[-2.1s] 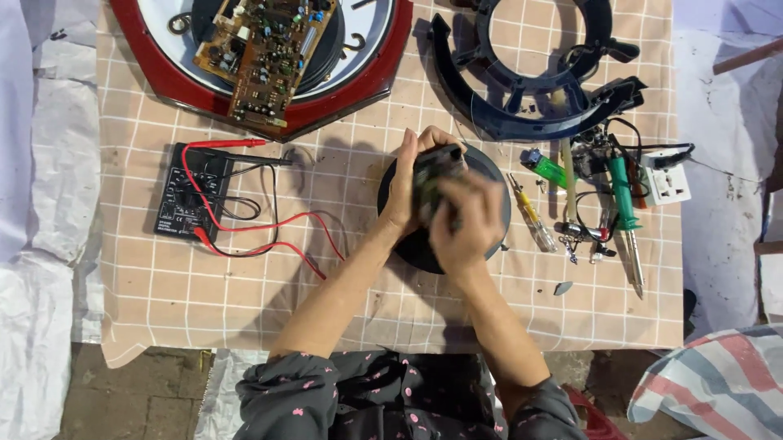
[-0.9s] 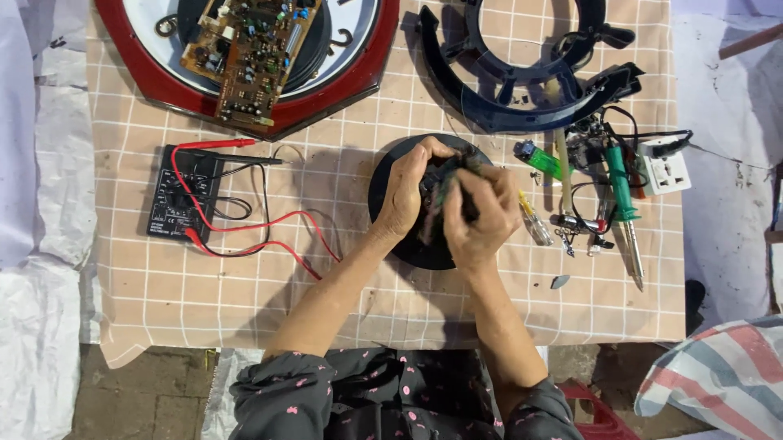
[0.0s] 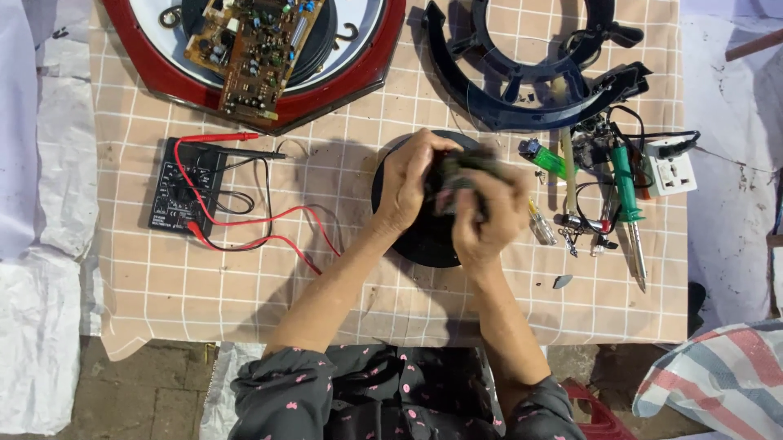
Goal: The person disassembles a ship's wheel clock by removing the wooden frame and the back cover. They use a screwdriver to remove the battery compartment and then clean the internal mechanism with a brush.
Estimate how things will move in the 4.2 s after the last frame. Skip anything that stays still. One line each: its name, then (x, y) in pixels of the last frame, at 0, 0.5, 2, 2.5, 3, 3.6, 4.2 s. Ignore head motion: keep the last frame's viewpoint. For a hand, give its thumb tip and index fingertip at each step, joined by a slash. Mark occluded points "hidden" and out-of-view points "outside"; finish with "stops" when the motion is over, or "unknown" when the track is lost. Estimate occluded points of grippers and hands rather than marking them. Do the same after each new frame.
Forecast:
dark knitted cleaning rag: (469, 177) (445, 181) (483, 172) (462, 178) (480, 182) (471, 178) (450, 177)
black square clock movement case: (437, 174) (426, 166) (452, 141) (435, 161) (441, 174) (441, 165) (430, 150)
translucent brown movement cover: hidden hidden (459, 141) (450, 164) (442, 182) (441, 174) hidden
left hand: (423, 144)/(455, 151) (387, 136)/(445, 142) (434, 145)/(427, 113) (399, 136)/(453, 140) (395, 128)/(451, 137) (400, 134)/(452, 123) (408, 151)/(429, 127)
right hand: (467, 185)/(468, 175) (437, 190)/(438, 183) (479, 177)/(489, 170) (471, 167)/(479, 152) (481, 158)/(478, 147) (484, 180)/(496, 160) (438, 182)/(436, 161)

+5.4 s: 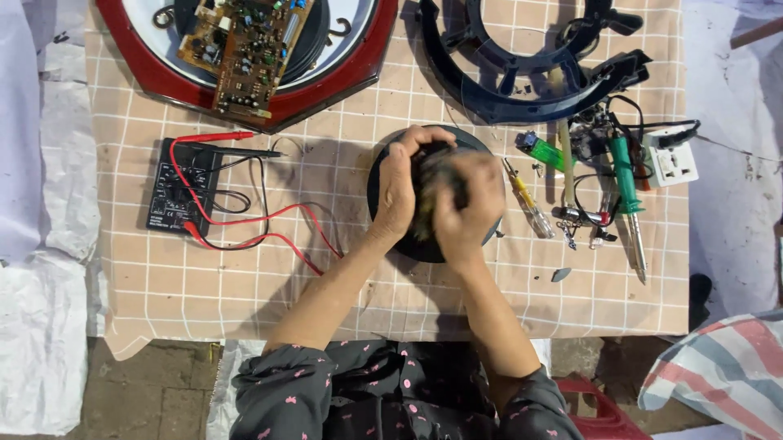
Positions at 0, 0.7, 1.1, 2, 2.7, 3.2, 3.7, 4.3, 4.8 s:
dark knitted cleaning rag: (438, 189) (428, 191) (390, 204) (591, 248) (609, 244) stops
black square clock movement case: (428, 161) (431, 158) (403, 151) (443, 168) (443, 167) (440, 158) (419, 153) (412, 145) (411, 144)
translucent brown movement cover: hidden hidden hidden (445, 170) (448, 172) (448, 164) (541, 205) (519, 240) (512, 232)
left hand: (392, 140)/(450, 138) (383, 135)/(442, 122) (348, 128)/(414, 128) (407, 135)/(446, 138) (429, 134)/(457, 141) (422, 119)/(458, 136) (386, 105)/(436, 126) (378, 98)/(428, 120) (377, 98)/(428, 121)
right hand: (436, 178)/(441, 167) (436, 183)/(436, 174) (411, 202)/(408, 191) (593, 229)/(621, 214) (422, 196)/(460, 152) (417, 184)/(456, 143) (515, 203)/(543, 162) (489, 256)/(525, 223) (512, 226)/(528, 215)

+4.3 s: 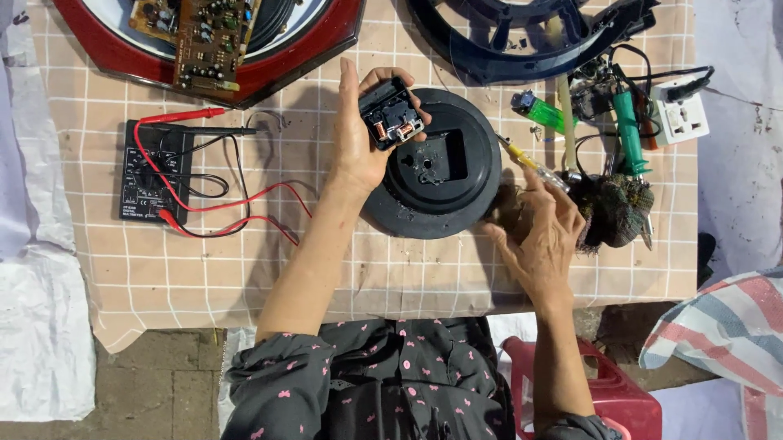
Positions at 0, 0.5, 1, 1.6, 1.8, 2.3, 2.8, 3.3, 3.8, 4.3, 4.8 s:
black square clock movement case: (390, 114) (389, 113) (391, 113) (388, 114) (390, 113) (390, 115) (391, 117) (417, 129) (487, 148) (450, 139) (413, 121)
small circuit board with copper coil: (405, 128) (401, 121) (402, 118) (396, 120) (397, 120) (400, 127) (402, 129) (434, 149) (459, 166) (477, 179) (497, 192)
small black gear plate: (395, 114) (393, 110) (394, 109) (390, 111) (391, 110) (393, 114) (394, 116) (424, 131) (458, 151) (484, 168) (504, 184)
small silver metal strip: hidden hidden hidden (498, 196) hidden hidden hidden (538, 209) stops
left hand: (347, 61)/(407, 84) (347, 61)/(407, 85) (348, 61)/(408, 86) (349, 62)/(407, 87) (350, 62)/(408, 87) (351, 64)/(410, 88) (352, 65)/(412, 90) (378, 68)/(441, 102) (519, 156)/(508, 117) (413, 74)/(490, 104) (357, 68)/(439, 87)
right hand: (482, 230)/(520, 193) (505, 197)/(521, 184) (429, 186)/(431, 154) (473, 172)/(463, 174) (522, 187)/(532, 190) (529, 202)/(536, 204) (528, 199)/(533, 193) (508, 183)/(494, 150) (493, 136)/(467, 113) (491, 137)/(467, 109) (512, 157)/(494, 141)

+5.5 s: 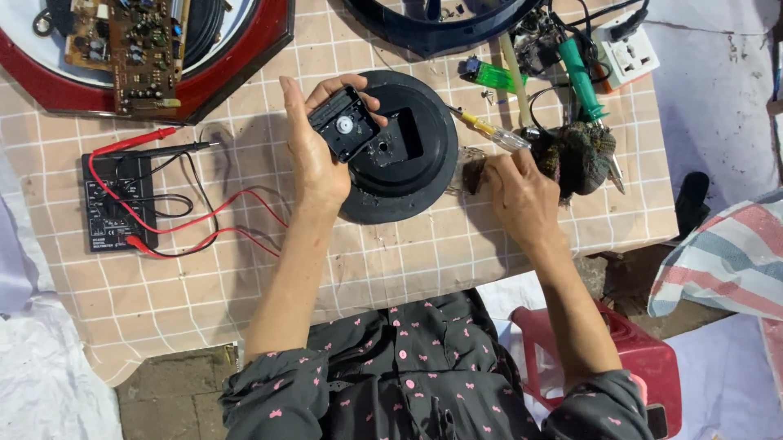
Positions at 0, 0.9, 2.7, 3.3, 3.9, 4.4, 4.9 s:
black square clock movement case: (344, 123) (334, 113) outside (270, 37) (294, 110) (374, 228) (396, 217)
left hand: (286, 76)/(365, 87) (272, 69)/(355, 72) outside unknown
right hand: (496, 162)/(494, 166) (511, 156)/(513, 146) (457, 303)/(417, 307) outside (343, 396)/(341, 364) (398, 290)/(431, 169) (403, 255)/(427, 167)

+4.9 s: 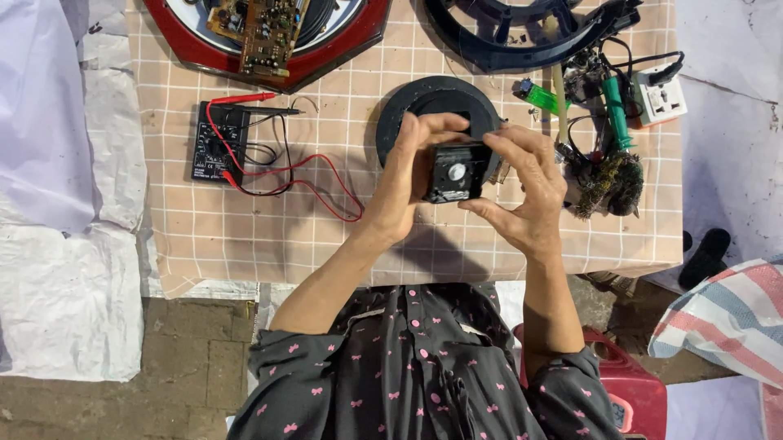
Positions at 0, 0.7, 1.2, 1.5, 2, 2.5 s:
black square clock movement case: (456, 171) (452, 161) (430, 157) (406, 141) (394, 119) (442, 147)
left hand: (412, 125)/(461, 124) (440, 172)/(441, 153) (426, 157)/(424, 148) (399, 142)/(401, 138) (401, 122)/(394, 119) (443, 145)/(438, 137)
right hand: (454, 202)/(487, 138) (450, 188)/(481, 130) (453, 186)/(488, 129) (493, 177)/(505, 148) (516, 174)/(528, 152) (447, 168)/(455, 120)

